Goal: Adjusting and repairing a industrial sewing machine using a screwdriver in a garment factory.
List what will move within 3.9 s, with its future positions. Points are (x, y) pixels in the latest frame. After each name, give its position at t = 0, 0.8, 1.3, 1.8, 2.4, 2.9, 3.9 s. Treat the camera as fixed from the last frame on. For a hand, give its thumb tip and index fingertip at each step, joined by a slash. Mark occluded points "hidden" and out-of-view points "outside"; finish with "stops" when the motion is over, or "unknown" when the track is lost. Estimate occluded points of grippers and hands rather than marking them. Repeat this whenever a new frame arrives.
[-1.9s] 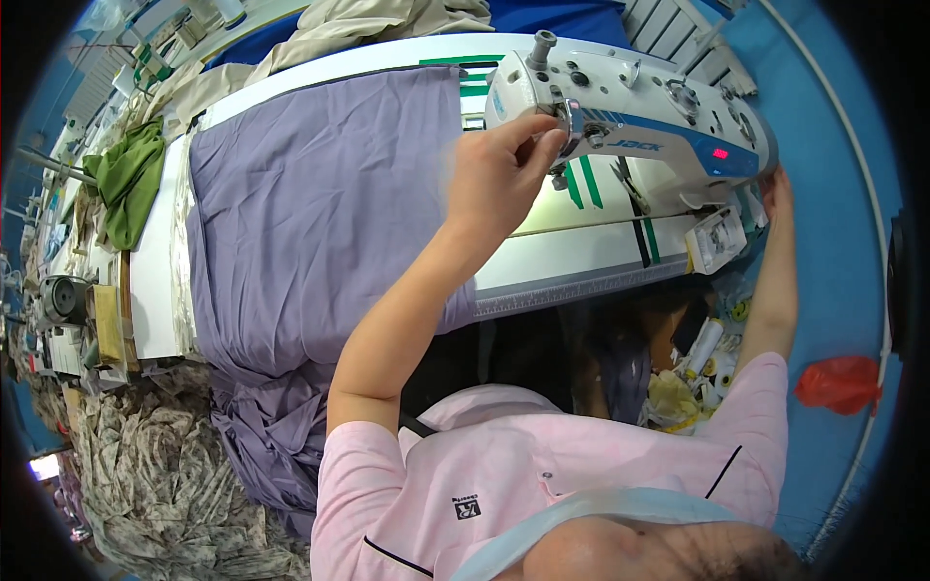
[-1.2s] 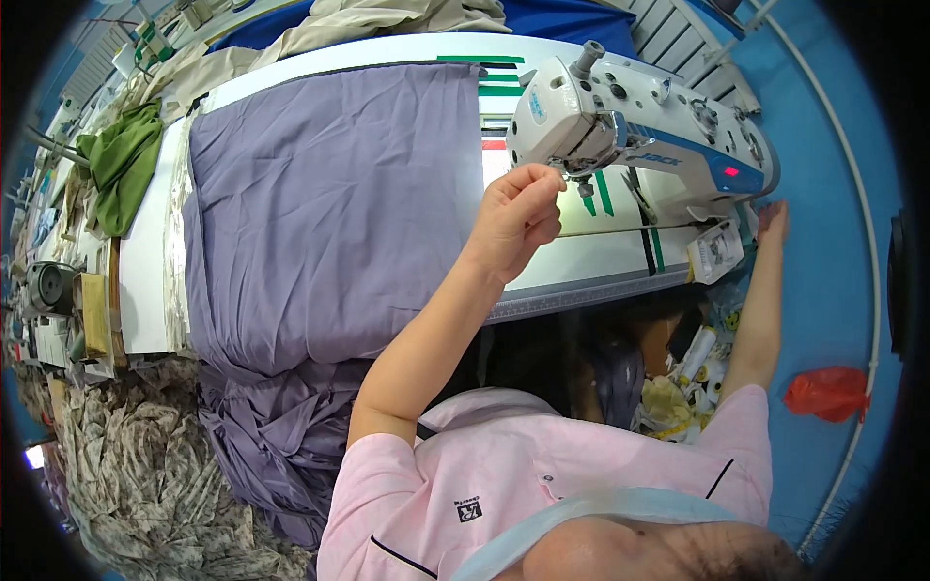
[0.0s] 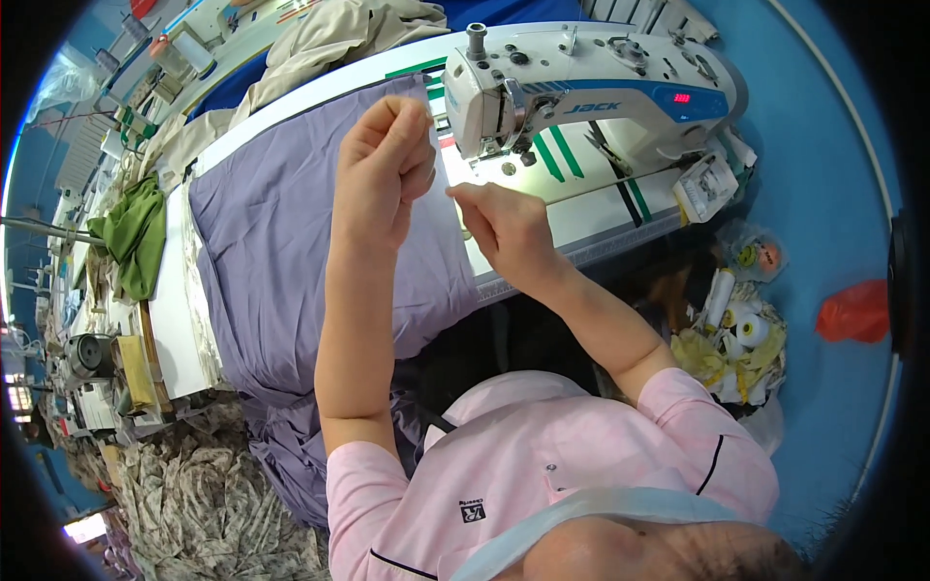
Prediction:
black thread snips: (606, 151) (606, 151) (606, 151) (594, 157) (522, 214) (603, 182) (613, 183)
left hand: (413, 108)/(424, 127) (517, 261)/(523, 248) (519, 241)/(527, 238) (491, 218)/(497, 215) (496, 217)/(499, 214) (509, 295)/(517, 288) (277, 380)/(264, 370)
right hand: (469, 205)/(458, 194) (546, 260)/(547, 254) (613, 176)/(615, 165) (610, 167)/(610, 159) (536, 238)/(533, 204) (607, 193)/(615, 174) (754, 99)/(746, 97)

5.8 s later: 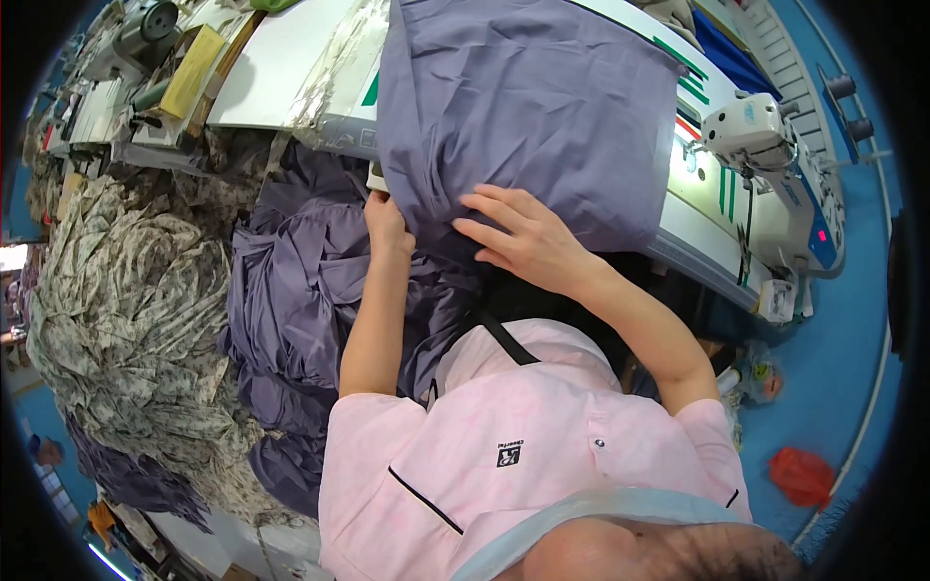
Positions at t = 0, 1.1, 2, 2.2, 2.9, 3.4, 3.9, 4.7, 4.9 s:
long black screwdriver: hidden hidden hidden hidden (699, 414) (708, 350) (709, 357) (707, 237) (668, 148)
purple fabric: (523, 123) (553, 126) (506, 104) (520, 104) (589, 105) stops
small black rubber plug: hidden hidden hidden hidden (713, 116) (709, 110) (719, 148) (729, 205) (729, 205)
left hand: (405, 177)/(400, 168) (331, 167)/(365, 162) (409, 84)/(387, 53) (422, 85)/(419, 66) (709, 120)/(715, 112) (704, 111)/(711, 107) (668, 140)/(669, 137) (660, 268)/(672, 237) (601, 181)/(616, 149)
right hand: (496, 254)/(476, 225) (411, 182)/(404, 148) (647, 468)/(641, 460) (639, 449)/(633, 444) (666, 413)/(662, 403) (680, 371)/(673, 366) (691, 379)/(678, 369) (669, 258)/(663, 255) (650, 151)/(639, 152)

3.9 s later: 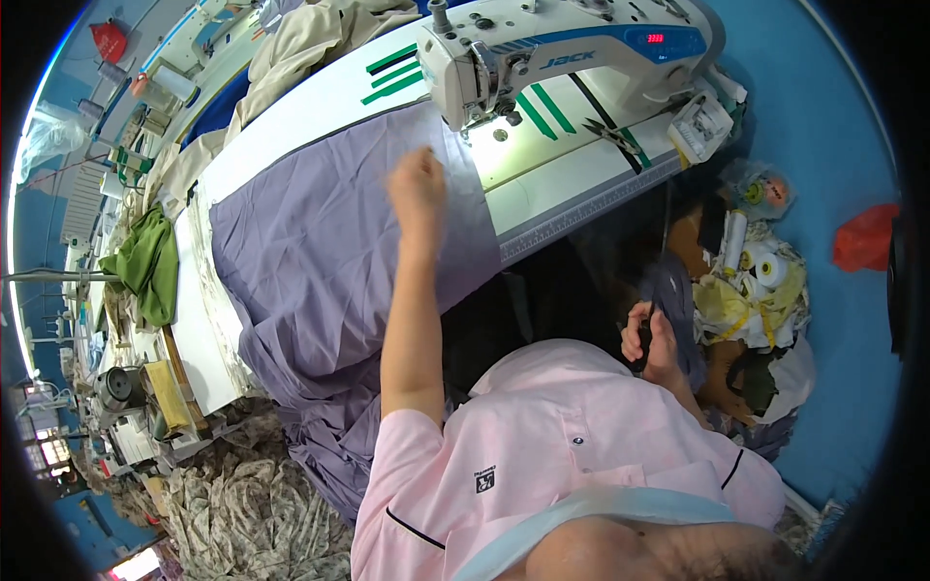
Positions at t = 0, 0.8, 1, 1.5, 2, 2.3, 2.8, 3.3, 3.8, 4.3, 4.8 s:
long black screwdriver: (658, 276) (519, 218) (400, 209) (317, 163) (330, 169) (334, 171) (345, 170) (345, 168) (335, 171) (345, 150) (330, 152)
small black rubber plug: (471, 111) (543, 139) stops
left hand: (432, 158)/(432, 153) (493, 302)/(485, 260) (384, 296)/(369, 264) (283, 198)/(267, 188) (290, 215)/(280, 194) (296, 209)/(286, 188) (304, 202)/(296, 179) (302, 203)/(293, 176) (295, 205)/(284, 175) (307, 181)/(279, 186) (291, 193)/(262, 189)
right hand: (656, 314)/(636, 316) (495, 285)/(490, 284) (383, 242)/(381, 249) (382, 116)/(367, 125) (402, 119)/(385, 127) (403, 119)/(385, 127) (414, 117)/(397, 123) (419, 113)/(403, 115) (422, 107)/(404, 111) (407, 108)/(388, 121) (391, 109)/(366, 126)

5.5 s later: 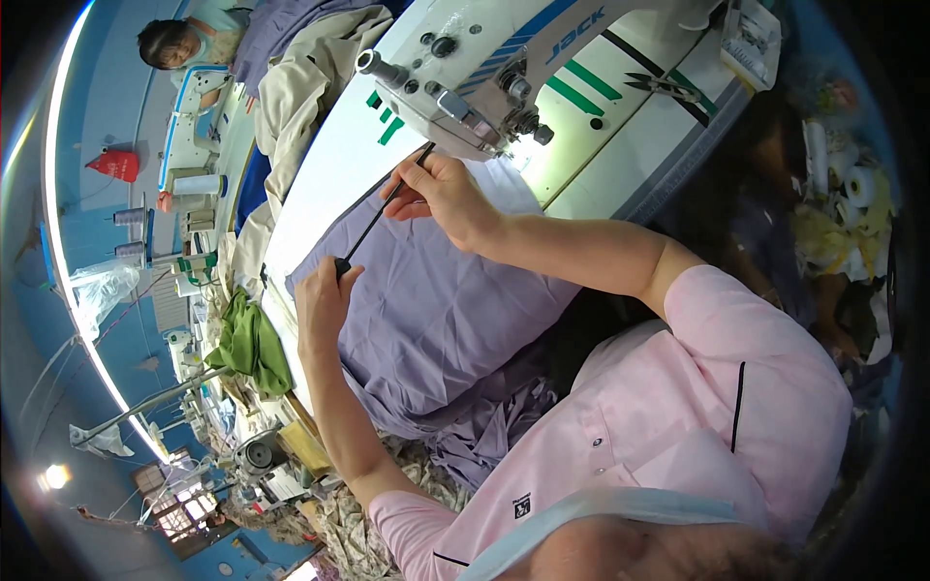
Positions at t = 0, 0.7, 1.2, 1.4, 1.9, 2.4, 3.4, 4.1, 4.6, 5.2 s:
long black screwdriver: (372, 222) (381, 213) (379, 216) (379, 216) (378, 215) (374, 218) (377, 218) (387, 215) (389, 223) (399, 227)
right hand: (403, 162)/(391, 182) (517, 154)/(521, 144) (514, 156)/(524, 146) (517, 157)/(524, 147) (511, 156)/(524, 150) (512, 155)/(521, 150) (514, 157)/(526, 154) (476, 236)/(473, 230) (434, 150)/(422, 163) (436, 157)/(424, 165)

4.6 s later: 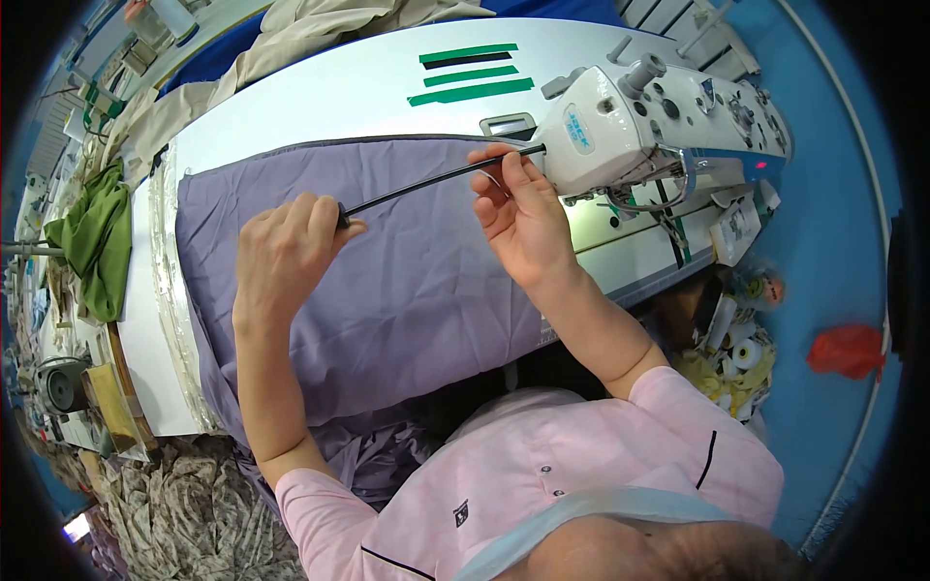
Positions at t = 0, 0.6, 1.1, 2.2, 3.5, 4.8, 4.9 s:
long black screwdriver: (414, 186) (415, 198) (416, 185) (402, 190) (389, 186) (390, 201) (391, 200)
left hand: (365, 223)/(319, 229) (365, 248)/(326, 239) (358, 223)/(313, 228) (335, 229)/(295, 233) (312, 230)/(296, 214) (324, 250)/(298, 245) (325, 243)/(297, 240)
right hand: (520, 152)/(494, 153) (516, 159)/(494, 157) (521, 154)/(501, 151) (501, 153)/(477, 158) (496, 153)/(473, 146) (494, 157)/(468, 157) (497, 156)/(470, 157)

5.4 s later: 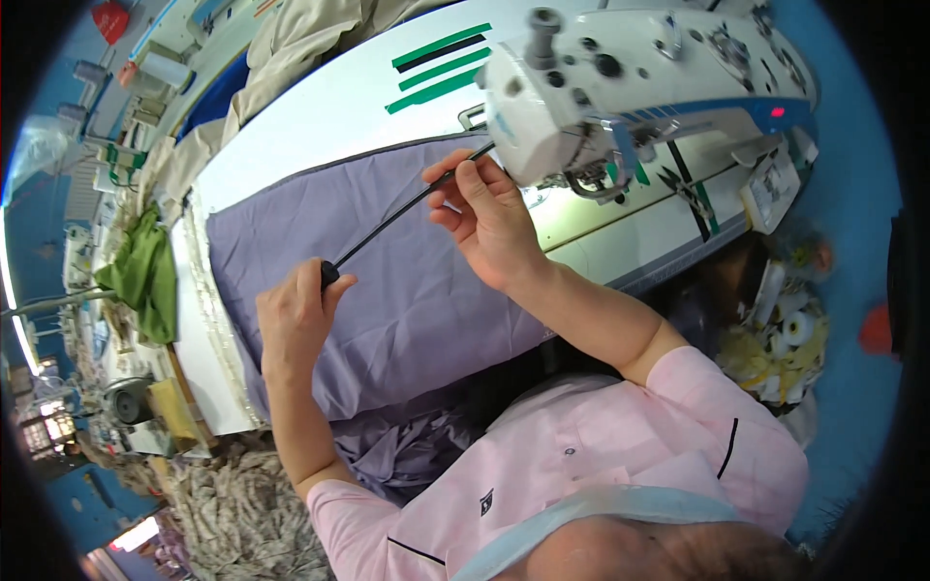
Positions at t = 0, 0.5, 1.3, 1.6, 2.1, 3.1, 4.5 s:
long black screwdriver: (389, 221) (378, 223) (384, 225) (376, 228) (377, 225) (384, 233) (359, 235)
left hand: (353, 276)/(316, 277) (340, 270)/(299, 262) (346, 248)/(315, 232) (337, 249)/(309, 227) (329, 257)/(313, 217) (326, 272)/(328, 234) (282, 241)/(289, 230)
right hand: (469, 163)/(447, 170) (498, 167)/(471, 161) (492, 174)/(459, 157) (482, 172)/(450, 154) (490, 168)/(460, 153) (493, 181)/(454, 167) (492, 177)/(462, 168)

